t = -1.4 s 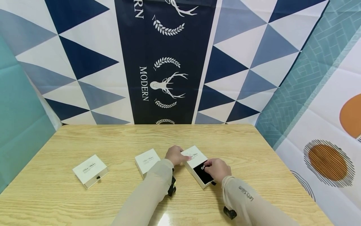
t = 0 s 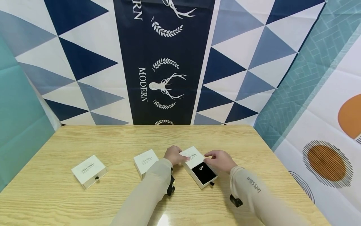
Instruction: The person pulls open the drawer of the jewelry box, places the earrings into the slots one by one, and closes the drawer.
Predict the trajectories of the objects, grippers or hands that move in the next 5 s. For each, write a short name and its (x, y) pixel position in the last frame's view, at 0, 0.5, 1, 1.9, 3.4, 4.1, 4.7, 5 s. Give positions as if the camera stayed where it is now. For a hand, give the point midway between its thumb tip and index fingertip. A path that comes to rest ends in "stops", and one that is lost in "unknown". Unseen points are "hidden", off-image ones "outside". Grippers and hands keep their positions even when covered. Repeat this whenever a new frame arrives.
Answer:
small silver earring: hidden (214, 162) hidden hidden (211, 174) (209, 176) stops
right hand: (212, 160) (223, 162) (222, 163) (222, 162) (218, 174) stops

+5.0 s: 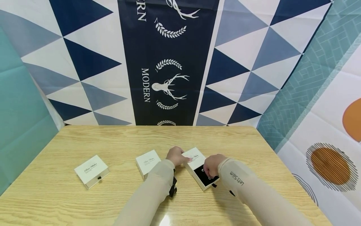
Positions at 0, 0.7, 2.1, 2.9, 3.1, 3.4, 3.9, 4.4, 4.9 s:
right hand: (219, 177) (216, 176) (225, 185) (218, 186) stops

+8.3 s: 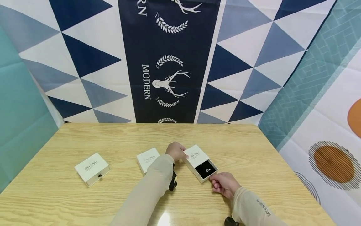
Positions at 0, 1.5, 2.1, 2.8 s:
right hand: (216, 179) (211, 173) (210, 171) (207, 168)

